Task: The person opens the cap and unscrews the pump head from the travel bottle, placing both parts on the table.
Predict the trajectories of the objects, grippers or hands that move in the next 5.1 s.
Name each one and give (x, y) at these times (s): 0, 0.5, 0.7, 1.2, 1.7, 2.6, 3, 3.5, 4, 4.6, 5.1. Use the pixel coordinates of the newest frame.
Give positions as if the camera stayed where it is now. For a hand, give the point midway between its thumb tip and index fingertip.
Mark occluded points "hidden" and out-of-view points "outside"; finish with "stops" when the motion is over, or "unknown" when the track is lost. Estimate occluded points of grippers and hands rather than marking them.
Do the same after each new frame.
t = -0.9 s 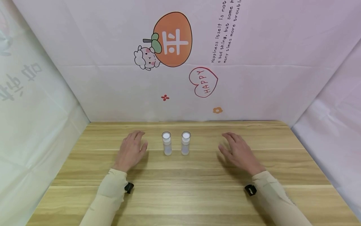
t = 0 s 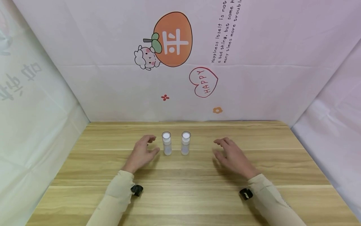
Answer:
clear travel bottle: (168, 149) (168, 149) (168, 149) (168, 148) (168, 148) (167, 148) (167, 147) (169, 148) (173, 149) (177, 150) (182, 151)
clear plastic cap: (166, 137) (166, 137) (166, 137) (167, 136) (167, 136) (167, 137) (169, 138) (177, 140) (185, 143) (192, 147) (195, 151)
white pump head: (166, 140) (166, 140) (166, 140) (167, 139) (167, 140) (167, 140) (168, 140) (175, 142) (182, 145) (188, 148) (191, 151)
left hand: (161, 143) (168, 145) (169, 145) (172, 143) (173, 144) (173, 144) (174, 144) (177, 146) (181, 148) (185, 150) (187, 151)
right hand: (218, 147) (215, 151) (213, 152) (210, 153) (209, 154) (208, 155) (207, 155) (205, 154) (203, 152) (200, 152) (197, 152)

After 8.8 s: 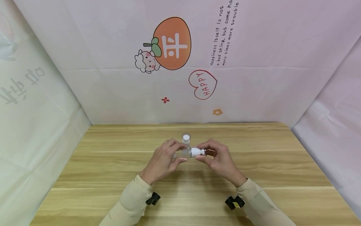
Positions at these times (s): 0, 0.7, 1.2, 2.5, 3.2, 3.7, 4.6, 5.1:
right hand: (200, 154) (200, 154) (200, 155) (199, 152) (199, 152) (200, 151) (203, 151) (206, 150)

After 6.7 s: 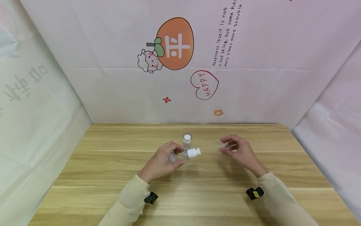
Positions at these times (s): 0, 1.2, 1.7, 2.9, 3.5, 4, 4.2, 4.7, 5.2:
clear plastic cap: (226, 147) (250, 146) (256, 145) (262, 149) (262, 148) (266, 149) stops
right hand: (224, 145) (247, 144) (255, 146) (264, 151) (265, 151) (262, 148) (262, 146) (254, 144) (242, 144)

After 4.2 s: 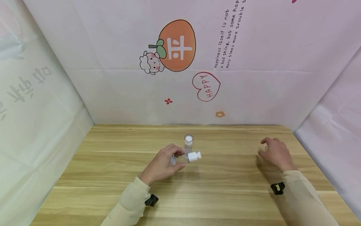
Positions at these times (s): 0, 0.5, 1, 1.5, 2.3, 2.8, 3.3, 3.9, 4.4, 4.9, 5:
right hand: (264, 147) (256, 146) (244, 146) (233, 148) (220, 152) (211, 156) (205, 157) (202, 158) stops

